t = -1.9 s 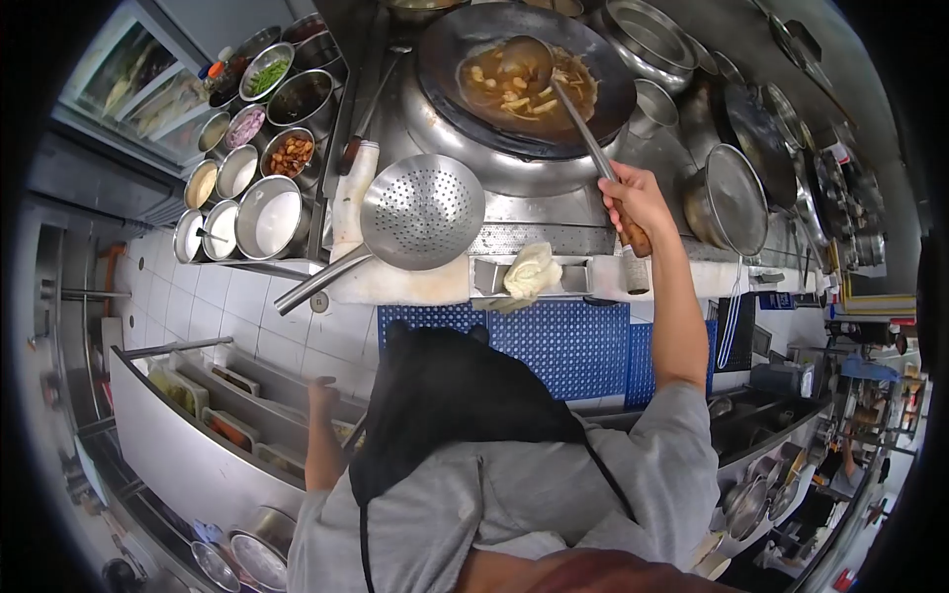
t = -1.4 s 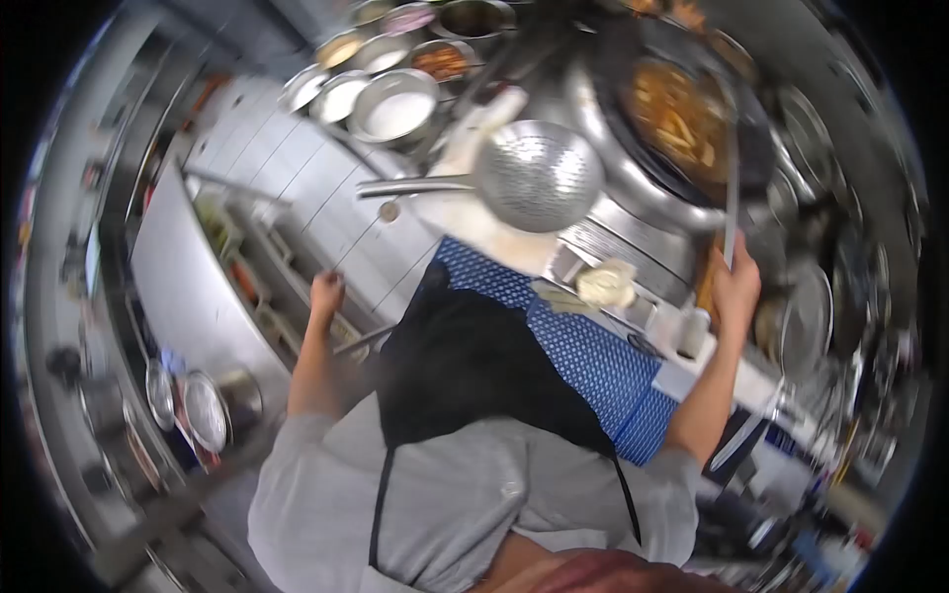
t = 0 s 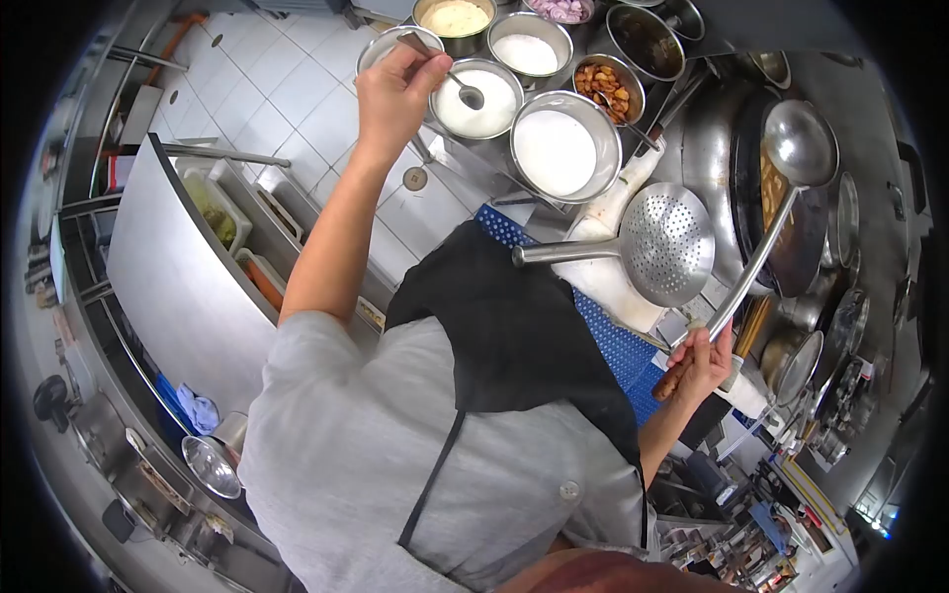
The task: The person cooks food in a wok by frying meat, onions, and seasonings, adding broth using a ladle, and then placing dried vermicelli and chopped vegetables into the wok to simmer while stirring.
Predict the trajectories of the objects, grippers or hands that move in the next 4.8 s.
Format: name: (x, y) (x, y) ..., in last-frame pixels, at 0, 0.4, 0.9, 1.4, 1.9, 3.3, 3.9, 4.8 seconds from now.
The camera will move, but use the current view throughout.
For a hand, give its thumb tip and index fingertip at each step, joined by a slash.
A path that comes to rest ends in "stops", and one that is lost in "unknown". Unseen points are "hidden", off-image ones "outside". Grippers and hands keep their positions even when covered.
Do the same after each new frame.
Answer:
steel ladle with wooden handle: (771, 234) (738, 188) (708, 175) (713, 183) (640, 173) (690, 163) (646, 128) (645, 124)
small metal seasoning spoon: (452, 79) (467, 83) (459, 93) (454, 92) hidden (528, 26) outside outside
left hand: (447, 60)/(440, 59) (459, 71)/(454, 70) (445, 71)/(442, 78) (434, 62)/(432, 73) outside outside outside outside
right hand: (703, 329)/(723, 311) (685, 306)/(706, 279) (677, 298)/(693, 264) (694, 309)/(705, 274) (685, 299)/(658, 263) (702, 292)/(695, 258) (677, 273)/(667, 233) (671, 256)/(664, 219)

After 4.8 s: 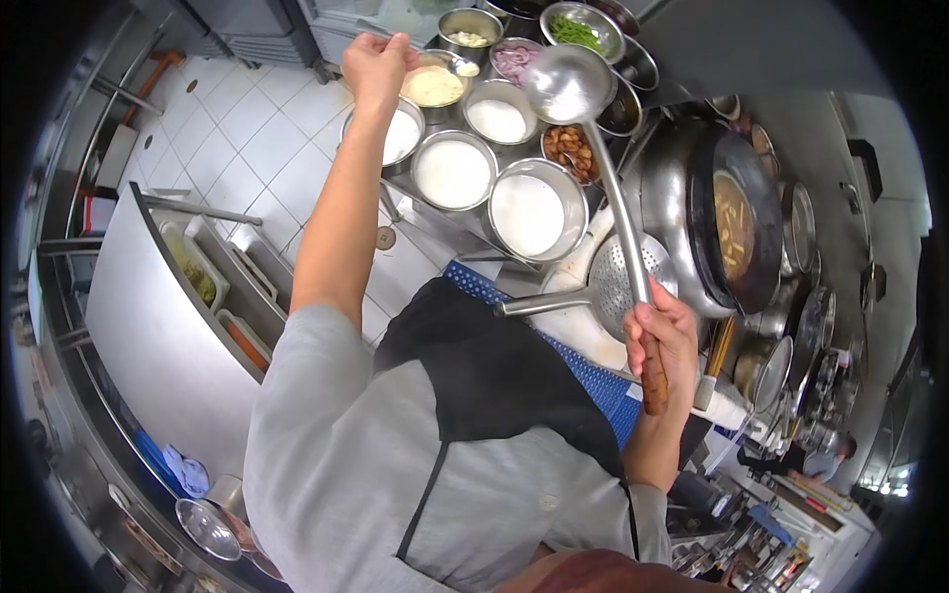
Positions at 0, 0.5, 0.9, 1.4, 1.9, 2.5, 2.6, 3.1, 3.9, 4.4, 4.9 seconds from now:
steel ladle with wooden handle: (612, 190) (611, 204) (648, 213) (643, 218) (617, 220) (633, 232) (630, 238) (740, 278) (778, 318) (773, 329) (773, 319)
small metal seasoning spoon: (440, 61) (476, 102) (509, 86) (481, 62) (456, 153) (440, 132) (462, 105) (485, 167) (514, 256) stops
left hand: (402, 32)/(403, 45) (470, 77)/(459, 80) (516, 97)/(503, 100) (491, 54)/(485, 60) (455, 132)/(445, 130) (417, 105)/(413, 110) (453, 81)/(444, 84) (464, 143)/(463, 137) (397, 277)/(372, 253) (508, 341)/(500, 333) (608, 393)/(608, 384)
right hand: (641, 304)/(632, 272) (644, 314)/(629, 280) (664, 327)/(654, 294) (659, 327)/(650, 293) (648, 329)/(636, 294) (664, 346)/(649, 309) (664, 354)/(649, 316) (722, 388)/(717, 356) (747, 341)/(746, 335) (750, 359)/(748, 343) (749, 355)/(750, 336)

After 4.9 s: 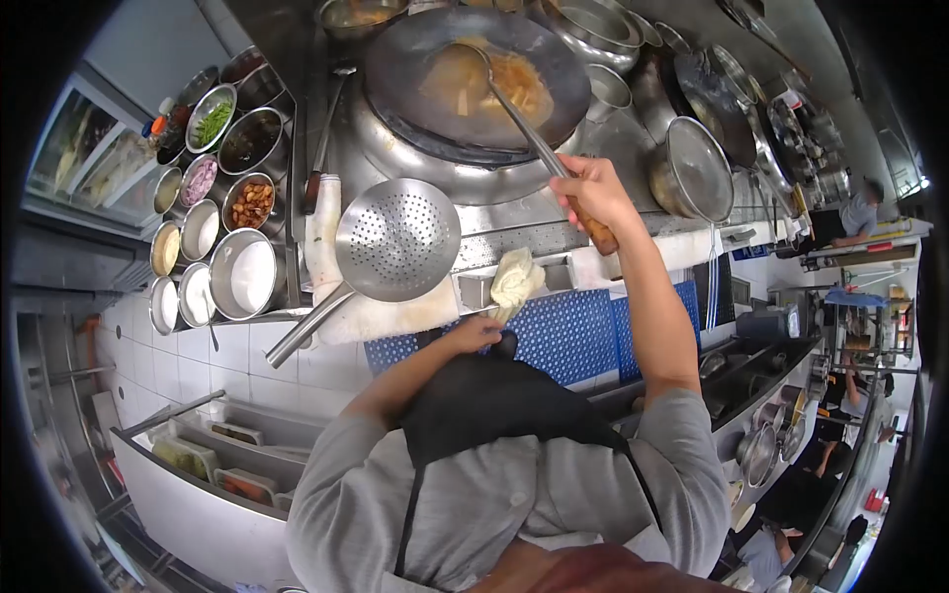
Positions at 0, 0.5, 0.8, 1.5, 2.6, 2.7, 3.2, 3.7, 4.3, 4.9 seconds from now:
steel ladle with wooden handle: (519, 122) (516, 123) (518, 118) (554, 166) stops
sheet of dried white vermicelli: hidden hidden hidden hidden (713, 498) (713, 498) (709, 494) (706, 492) (718, 498) (779, 401)
left hand: (500, 339)/(502, 328) (477, 346)/(474, 335) (460, 349)/(458, 336) (577, 363)/(575, 370) (715, 468)/(702, 468) (717, 468)/(706, 469) (711, 472)/(709, 463) (713, 468)/(706, 462) (732, 475)/(733, 469) (766, 400)/(772, 374)
right hand: (554, 185)/(550, 164) (562, 144)/(538, 149) (545, 163)/(538, 155) (650, 287)/(665, 265) (697, 506)/(684, 523) (695, 506)/(683, 521) (690, 498)/(676, 511) (702, 511)/(695, 519) (703, 523)/(702, 526) (780, 431)/(782, 429)

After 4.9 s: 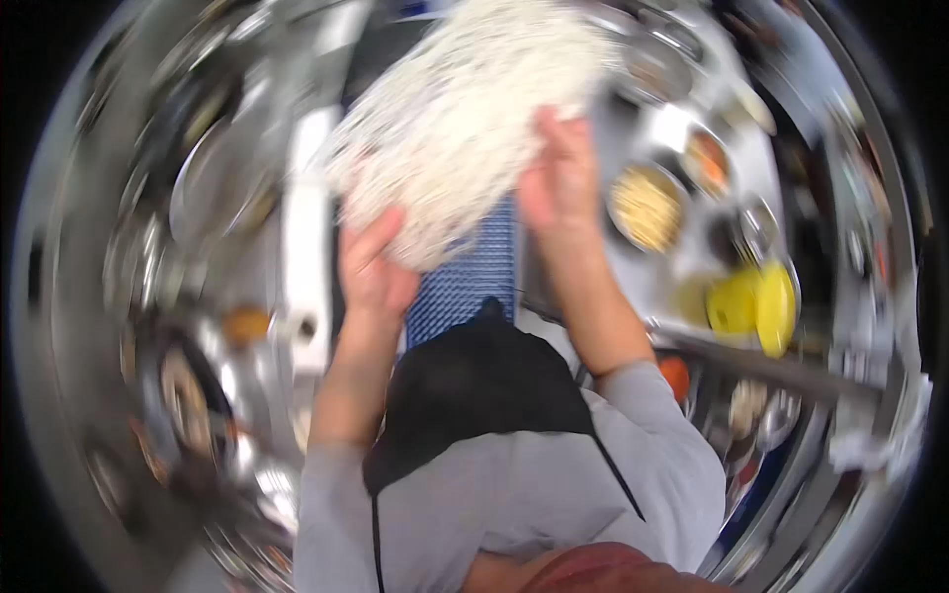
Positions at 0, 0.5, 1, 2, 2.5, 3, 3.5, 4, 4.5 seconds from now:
steel ladle with wooden handle: (212, 435) (212, 435) (177, 432) (168, 442) (175, 421) (192, 464) (177, 490) (184, 444) (167, 411)
sheet of dried white vermicelli: (463, 119) (167, 540) (196, 542) (172, 484) (180, 519) (189, 514) (193, 481) (170, 476) (178, 518)
left hand: (408, 212)/(390, 153) (182, 550)/(161, 537) (202, 553)/(194, 545) (172, 482)/(163, 477) (172, 525)/(168, 517) (177, 519)/(176, 514) (194, 492)/(190, 490) (159, 476)/(157, 476) (164, 527)/(162, 525)
right hand: (545, 110)/(555, 88) (233, 442)/(222, 419) (209, 437)/(205, 426) (207, 451)/(193, 434) (204, 416)/(205, 412) (205, 463)/(210, 463) (185, 483)/(193, 483) (227, 445)/(213, 431) (205, 412)/(206, 407)

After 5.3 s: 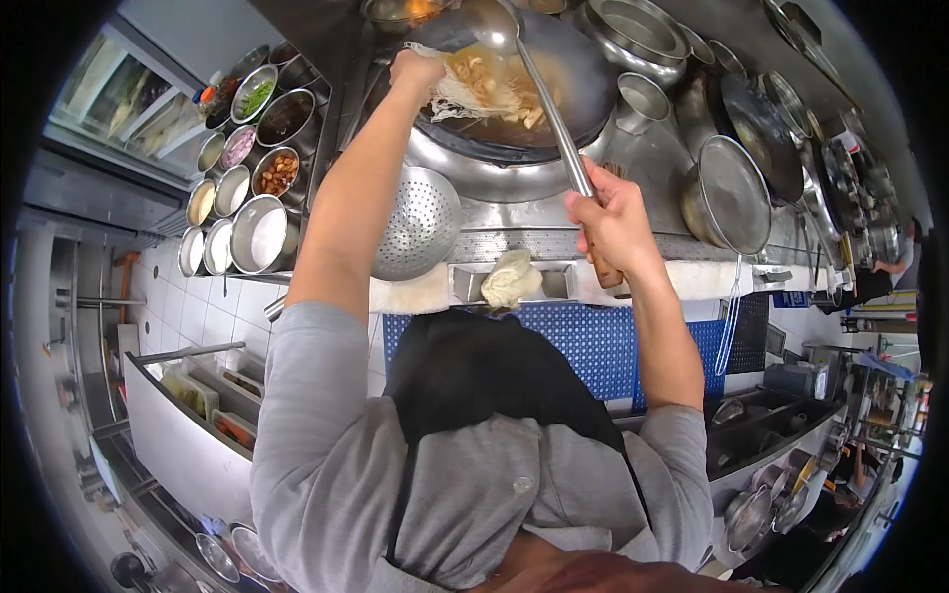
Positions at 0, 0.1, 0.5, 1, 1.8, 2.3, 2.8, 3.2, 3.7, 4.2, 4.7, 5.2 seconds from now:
steel ladle with wooden handle: (546, 104) (560, 106) (587, 123) (601, 146) (538, 126) (534, 108) (562, 124) (590, 123) (580, 112) (542, 112) (572, 109) (596, 137)
sheet of dried white vermicelli: (467, 89) (479, 89) (482, 69) (421, 60) (417, 76) (437, 95) (498, 98) (495, 80) (427, 75) (443, 95) (478, 91) (490, 76)
left hand: (438, 72)/(429, 67) (447, 74)/(438, 69) (462, 47)/(456, 42) (380, 13)/(380, 14) (388, 30)/(386, 31) (409, 72)/(401, 71) (490, 66)/(477, 61) (479, 55)/(473, 44) (409, 28)/(399, 20) (425, 57)/(415, 50) (459, 62)/(453, 55) (467, 51)/(464, 46)
right hand: (570, 196)/(565, 163) (583, 207)/(580, 167) (601, 206)/(596, 192) (653, 239)/(652, 203) (542, 167)/(538, 173) (563, 176)/(561, 153) (582, 197)/(584, 175) (600, 198)/(609, 174) (582, 161)/(579, 163) (577, 175)/(565, 164) (610, 189)/(614, 155) (640, 239)/(644, 196)

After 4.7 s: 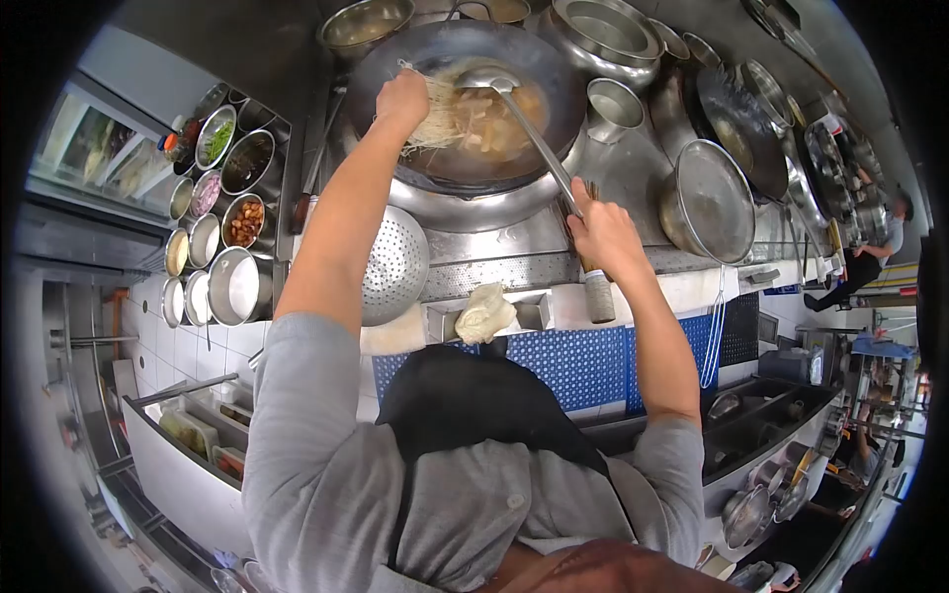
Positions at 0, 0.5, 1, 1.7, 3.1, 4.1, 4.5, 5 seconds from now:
steel ladle with wooden handle: (534, 136) (561, 166) (568, 182) (534, 152) (503, 199) (536, 161) (536, 174) (536, 174)
sheet of dried white vermicelli: (439, 116) (452, 98) (464, 98) (433, 97) (433, 97) hidden hidden hidden
left hand: (413, 92)/(407, 84) (422, 77)/(419, 71) (440, 74)/(439, 66) (475, 214)/(474, 181) (464, 222)/(471, 179) (466, 221)/(467, 180) (592, 298)/(602, 277) (630, 421)/(649, 404)
right hand: (579, 220)/(581, 183) (612, 272)/(615, 225) (632, 303)/(636, 248) (585, 240)/(583, 197) (497, 289)/(521, 257) (544, 231)/(547, 216) (712, 447)/(712, 443) (676, 570)/(670, 568)

